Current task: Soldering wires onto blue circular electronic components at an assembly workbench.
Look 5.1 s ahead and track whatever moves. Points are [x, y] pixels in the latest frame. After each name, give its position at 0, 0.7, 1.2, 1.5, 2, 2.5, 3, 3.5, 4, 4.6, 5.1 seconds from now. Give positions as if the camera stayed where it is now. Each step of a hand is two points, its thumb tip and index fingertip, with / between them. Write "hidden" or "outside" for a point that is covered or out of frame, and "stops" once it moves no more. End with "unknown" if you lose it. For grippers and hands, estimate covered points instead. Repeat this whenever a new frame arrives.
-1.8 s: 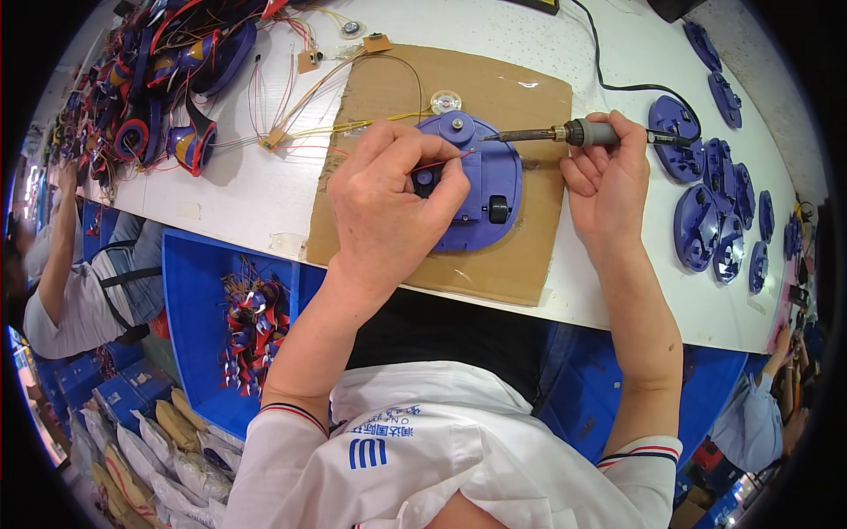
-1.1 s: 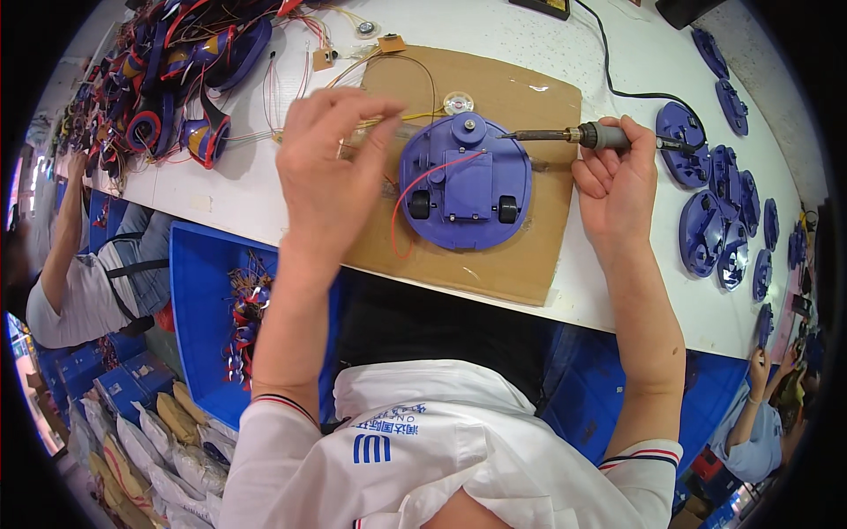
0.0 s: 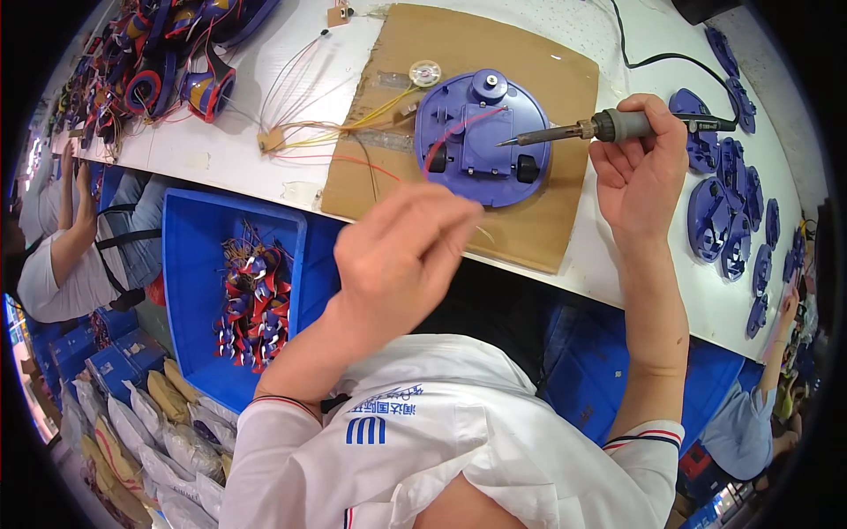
soldering iron: [611, 126] [594, 134] [589, 137] [583, 140] [582, 140] [583, 138] [611, 124] [629, 117] [637, 113] [654, 114] [666, 111]
round blue wheeled toy base: [483, 139] [483, 139] [483, 139] [483, 139] [483, 139] [483, 139] [483, 139] [483, 139] [483, 139] [483, 139] [496, 119]
left hand: [452, 228]/[465, 216] [425, 206]/[426, 204] [436, 225]/[438, 216] [443, 208]/[440, 205] [444, 203]/[439, 199] unknown
right hand: [653, 106]/[626, 104] [641, 109]/[613, 110] [636, 114]/[609, 119] [632, 113]/[605, 119] [628, 112]/[604, 118] [631, 111]/[605, 116] [650, 105]/[622, 103] [665, 108]/[640, 102] [672, 104]/[649, 100] [686, 106]/[665, 98] [694, 108]/[678, 102]

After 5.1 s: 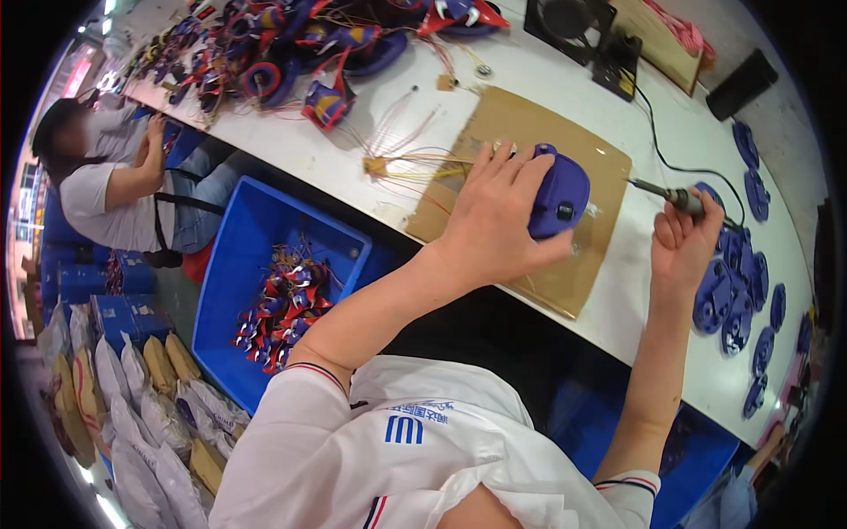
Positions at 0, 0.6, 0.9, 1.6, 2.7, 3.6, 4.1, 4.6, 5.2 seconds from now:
soldering iron: [679, 198] [677, 200] [674, 199] hidden [728, 114] [682, 200] [675, 199] stops
round blue wheeled toy base: [549, 193] [444, 122] [452, 122] [422, 43] hidden hidden hidden hidden hidden
round blue wheeled toy base: [715, 218] [715, 218] [715, 218] [715, 218] [715, 218] [715, 218] [517, 188] [512, 210] [525, 214]
purple, red and yellow toy body with wires: [327, 102] [335, 94] [378, 87] [369, 45] hidden hidden hidden hidden hidden
left hand: [553, 220]/[551, 156] [354, 99]/[304, 81] [426, 103]/[359, 65] [458, 73]/[421, 15] [654, 224]/[669, 194] [508, 227]/[504, 141] [535, 254]/[546, 149] [506, 273]/[522, 172] [516, 265]/[535, 173]

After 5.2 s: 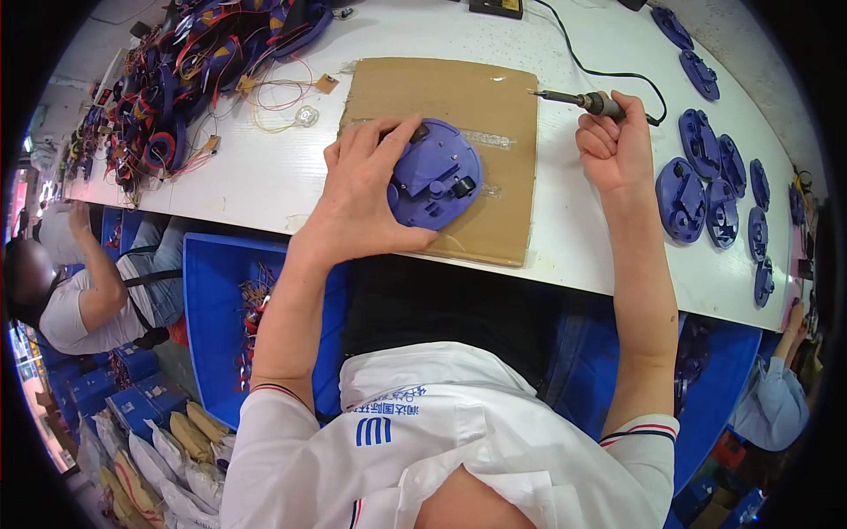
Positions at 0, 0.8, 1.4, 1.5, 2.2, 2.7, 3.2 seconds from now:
soldering iron: [597, 103] [631, 96] [614, 106] [610, 106] [609, 108] [607, 105] hidden
round blue wheeled toy base: [430, 175] [430, 157] stops
purple, red and yellow toy body with wires: hidden [249, 296] [183, 326] [148, 326] [135, 278] [93, 279] hidden
left hand: [438, 230]/[420, 131] [261, 284]/[250, 288] [198, 339]/[192, 323] [165, 343]/[157, 303] [182, 320]/[178, 270] [106, 318]/[101, 210] unknown
right hand: [614, 92]/[605, 99] [637, 94]/[633, 98] [624, 96]/[617, 106] stops

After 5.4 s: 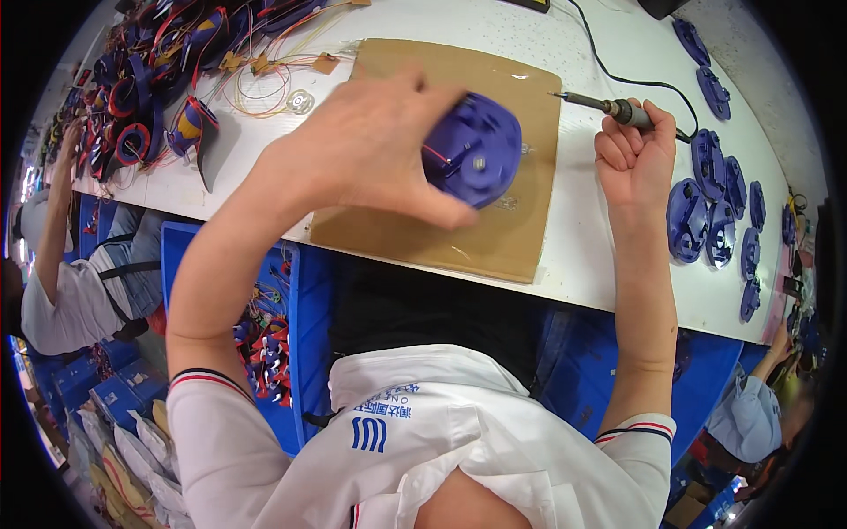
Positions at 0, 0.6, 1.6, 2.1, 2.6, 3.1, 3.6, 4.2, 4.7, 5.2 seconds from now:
soldering iron: [623, 112] [591, 97] [599, 130] [589, 132] [589, 131] [590, 130] [591, 130] [591, 129] [589, 129] [607, 135]
left hand: [424, 190]/[452, 110] [455, 204]/[442, 86] [429, 136]/[435, 157] [449, 146]/[455, 154] [465, 149]/[469, 154] [468, 148]/[472, 153] [467, 148]/[471, 153] [466, 145]/[468, 150] [461, 146]/[463, 140] [373, 236]/[393, 227]
right hand: [648, 107]/[631, 103] [620, 90]/[604, 92] [626, 119]/[606, 120] [619, 120]/[599, 121] [616, 118]/[597, 121] [619, 118]/[598, 120] [621, 119]/[599, 120] [621, 120]/[599, 120] [617, 117]/[596, 117] [637, 121]/[613, 119]

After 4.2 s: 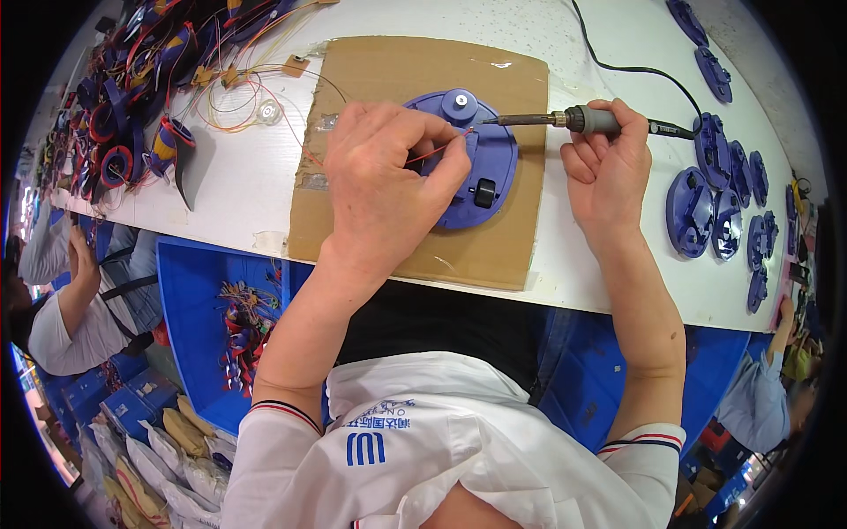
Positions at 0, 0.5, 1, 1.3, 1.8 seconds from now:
soldering iron: [584, 119] [582, 118] [601, 125] [573, 145] [555, 158]
left hand: [444, 145]/[446, 150] [438, 147]/[438, 140] [353, 248]/[371, 237] [353, 238]/[372, 237] [389, 215]/[386, 200]
right hand: [616, 107]/[592, 109] [612, 104]/[589, 106] [633, 108]/[607, 106] [617, 114]/[587, 119] [604, 126]/[575, 135]

